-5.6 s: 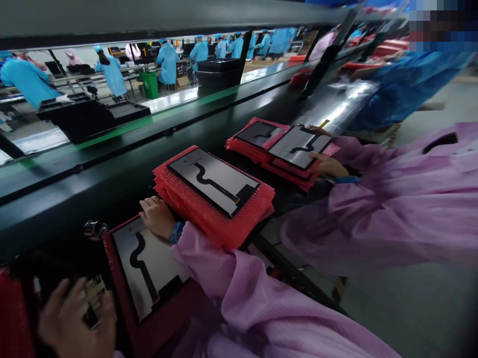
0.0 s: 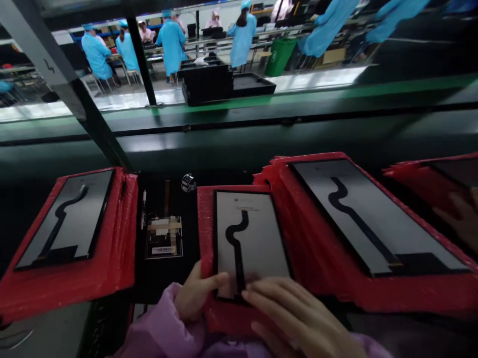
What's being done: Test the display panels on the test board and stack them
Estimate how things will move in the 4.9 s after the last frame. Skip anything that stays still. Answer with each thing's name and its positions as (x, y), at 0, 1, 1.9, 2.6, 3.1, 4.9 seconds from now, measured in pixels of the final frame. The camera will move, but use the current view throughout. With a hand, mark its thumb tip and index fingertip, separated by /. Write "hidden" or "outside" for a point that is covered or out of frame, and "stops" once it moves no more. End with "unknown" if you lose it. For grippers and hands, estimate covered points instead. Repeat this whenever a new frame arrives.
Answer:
display panel with black ribbon cable: (249, 244) (226, 244) (233, 230) stops
red bubble-wrap sleeve: (240, 257) (222, 256) (227, 237) stops
blue pen: hidden hidden (258, 206) (283, 292) (341, 303) hidden
blue pen cap: hidden hidden hidden (251, 314) (220, 306) (203, 259)
left hand: (234, 273)/(228, 260) (218, 272)/(200, 239) (223, 273)/(212, 246) (260, 318)/(254, 339) (225, 297)/(208, 324) (208, 257)/(207, 252)

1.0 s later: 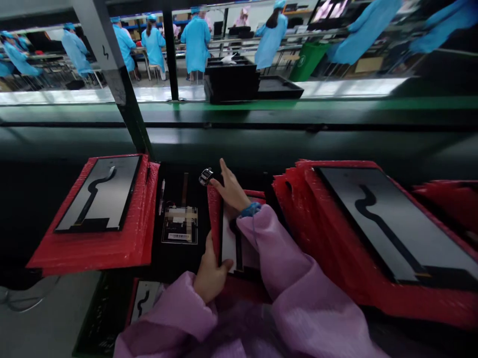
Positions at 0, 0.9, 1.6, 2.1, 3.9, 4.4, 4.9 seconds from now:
display panel with black ribbon cable: (240, 237) (250, 224) stops
red bubble-wrap sleeve: (235, 247) (244, 229) stops
blue pen: hidden (279, 204) (306, 280) (368, 292) hidden hidden outside
blue pen cap: hidden hidden (268, 298) (237, 288) (218, 247) (215, 243) (218, 253)
left hand: (231, 261)/(213, 229) (234, 263)/(226, 236) (278, 301)/(267, 322) (244, 279)/(223, 302) (223, 246)/(221, 242) (220, 243)/(217, 232) (225, 252)/(227, 245)
right hand: (215, 180)/(217, 163) (282, 219)/(280, 212) (276, 268)/(272, 298) (341, 266)/(308, 285) unknown

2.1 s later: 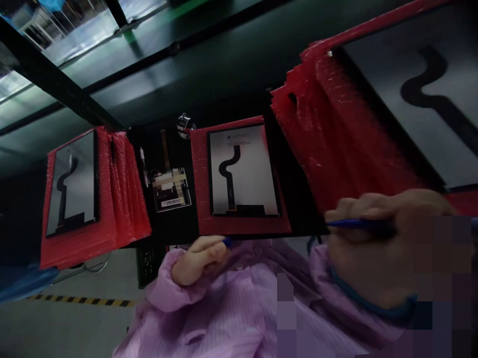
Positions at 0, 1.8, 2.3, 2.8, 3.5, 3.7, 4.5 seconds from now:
blue pen: (373, 227) hidden hidden hidden (302, 213) (284, 213) (252, 125)
blue pen cap: (226, 243) (209, 204) (206, 201) (208, 212) (246, 242) (247, 237) hidden
left hand: (229, 236)/(218, 256) (213, 202)/(214, 197) (211, 200)/(208, 189) (214, 209)/(217, 200) (258, 249)/(264, 236) (259, 246)/(256, 215) (179, 149)/(172, 138)

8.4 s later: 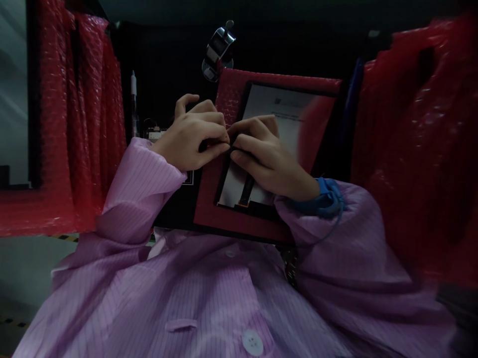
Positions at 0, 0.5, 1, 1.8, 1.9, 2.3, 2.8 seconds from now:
display panel with black ribbon cable: (273, 149) (273, 149) (273, 149) (273, 150) (272, 148) (292, 138) (206, 127)
left hand: (226, 147)/(222, 153) (180, 149)/(183, 138) (204, 186)/(188, 160) (223, 203)/(226, 180) (224, 201)/(226, 179) (217, 194)/(216, 182) (161, 102)/(181, 111)
right hand: (228, 155)/(224, 156) (242, 145)/(231, 131) (263, 133)/(246, 120) (278, 199)/(303, 173) (284, 199)/(302, 173) (299, 247)/(355, 186) (188, 216)/(195, 151)

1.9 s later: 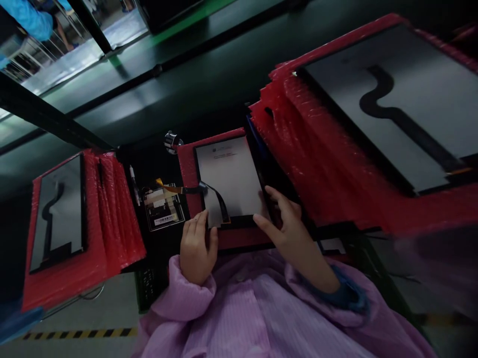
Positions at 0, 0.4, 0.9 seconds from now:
display panel with black ribbon cable: (229, 181) (217, 178) (174, 187)
left hand: (214, 228)/(210, 211) (202, 223)/(204, 215) (150, 183)/(163, 182)
right hand: (255, 212)/(264, 189) (234, 235)/(234, 195) (178, 240)/(177, 200)

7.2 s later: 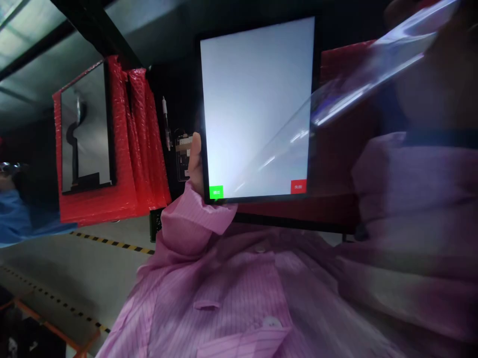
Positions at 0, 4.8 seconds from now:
left hand: (195, 132)/(227, 124) (201, 175)/(193, 163)

